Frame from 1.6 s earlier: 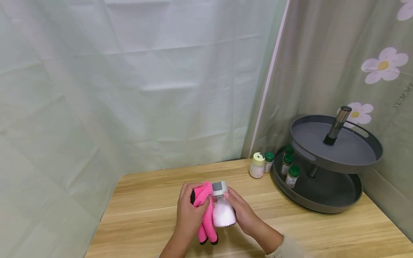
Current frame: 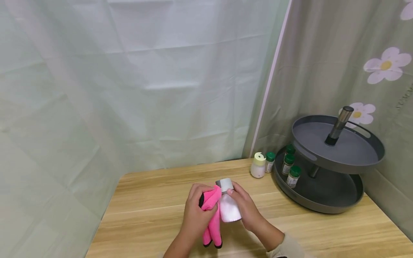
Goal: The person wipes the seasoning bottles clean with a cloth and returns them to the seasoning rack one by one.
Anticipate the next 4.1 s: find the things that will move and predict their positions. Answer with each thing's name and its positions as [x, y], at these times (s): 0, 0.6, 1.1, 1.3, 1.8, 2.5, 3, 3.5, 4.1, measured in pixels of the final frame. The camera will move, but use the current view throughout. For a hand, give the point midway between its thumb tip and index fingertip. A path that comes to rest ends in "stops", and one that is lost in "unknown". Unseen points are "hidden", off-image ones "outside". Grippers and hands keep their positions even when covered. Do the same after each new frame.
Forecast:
pink cloth with black trim: [212, 216] [218, 226] [206, 213] [211, 217] [219, 226] [206, 215] [220, 226] [211, 221] [217, 223]
glass seasoning bottle with pale gray cap: [228, 201] [236, 192] [223, 206] [228, 203] [237, 192] [224, 205] [236, 192] [227, 198] [232, 197]
left hand: [210, 198] [221, 209] [203, 194] [210, 199] [222, 212] [204, 195] [222, 212] [211, 200] [217, 206]
right hand: [219, 186] [230, 182] [215, 192] [219, 188] [231, 182] [215, 191] [229, 181] [221, 185] [224, 185]

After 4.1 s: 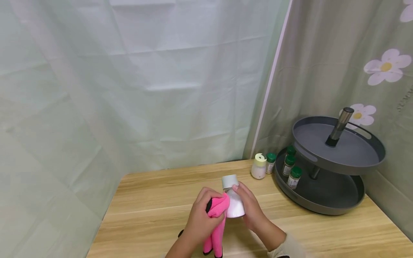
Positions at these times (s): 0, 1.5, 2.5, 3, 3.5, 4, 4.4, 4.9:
pink cloth with black trim: [217, 223] [223, 227] [213, 221] [216, 226] [206, 215] [226, 228] [220, 228] [212, 217]
glass seasoning bottle with pale gray cap: [232, 197] [236, 192] [229, 201] [232, 196] [224, 206] [235, 193] [231, 195] [234, 194]
left hand: [218, 206] [224, 215] [212, 202] [218, 208] [204, 195] [227, 219] [223, 210] [206, 193]
right hand: [224, 185] [228, 184] [219, 189] [225, 186] [216, 192] [227, 183] [222, 185] [227, 182]

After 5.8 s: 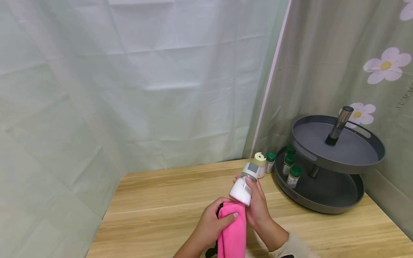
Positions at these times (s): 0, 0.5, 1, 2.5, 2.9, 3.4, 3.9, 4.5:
pink cloth with black trim: [232, 231] [225, 227] [221, 222] [227, 227] [224, 226] [224, 227] [218, 222] hidden
left hand: [230, 209] [221, 201] [214, 196] [222, 203] [220, 202] [220, 201] [211, 196] unknown

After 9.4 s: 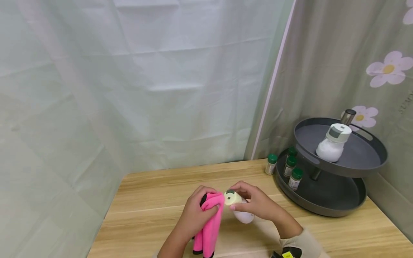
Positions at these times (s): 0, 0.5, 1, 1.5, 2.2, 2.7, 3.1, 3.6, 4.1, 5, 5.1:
pink cloth with black trim: [210, 224] [211, 229] [207, 224] [212, 228] [213, 218] [222, 224] [220, 226] [209, 217] [224, 227] [217, 224] [220, 226]
glass seasoning bottle with yellow cap: [239, 206] [237, 206] [234, 206] [236, 208] [234, 208] [240, 200] [239, 199] [226, 208] [238, 195] [235, 199] [237, 196]
left hand: [212, 201] [216, 209] [211, 203] [217, 210] [208, 193] [221, 206] [222, 208] [208, 195] [225, 211] [217, 204] [221, 207]
right hand: [223, 200] [217, 209] [218, 209] [217, 213] [220, 196] [230, 180] [231, 180] [216, 191] [229, 183] [223, 187] [225, 186]

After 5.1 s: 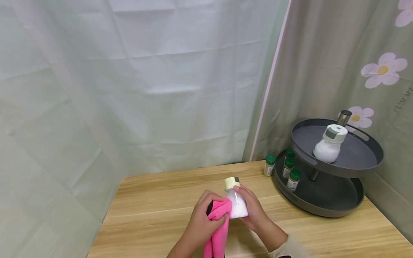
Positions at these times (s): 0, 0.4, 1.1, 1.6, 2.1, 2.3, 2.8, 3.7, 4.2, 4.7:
pink cloth with black trim: [218, 228] [212, 225] [215, 225] [213, 225] [211, 221] [220, 228] [213, 224] [217, 229] [203, 217] [219, 229]
glass seasoning bottle with yellow cap: [236, 198] [229, 207] [234, 199] [230, 207] [229, 203] [236, 195] [229, 203] [233, 196] [221, 206] [235, 193]
left hand: [219, 209] [211, 203] [215, 205] [212, 203] [209, 200] [220, 209] [211, 201] [219, 209] [201, 194] [220, 211]
right hand: [223, 188] [217, 192] [224, 186] [219, 190] [220, 189] [226, 186] [222, 188] [224, 186] [214, 195] [226, 184]

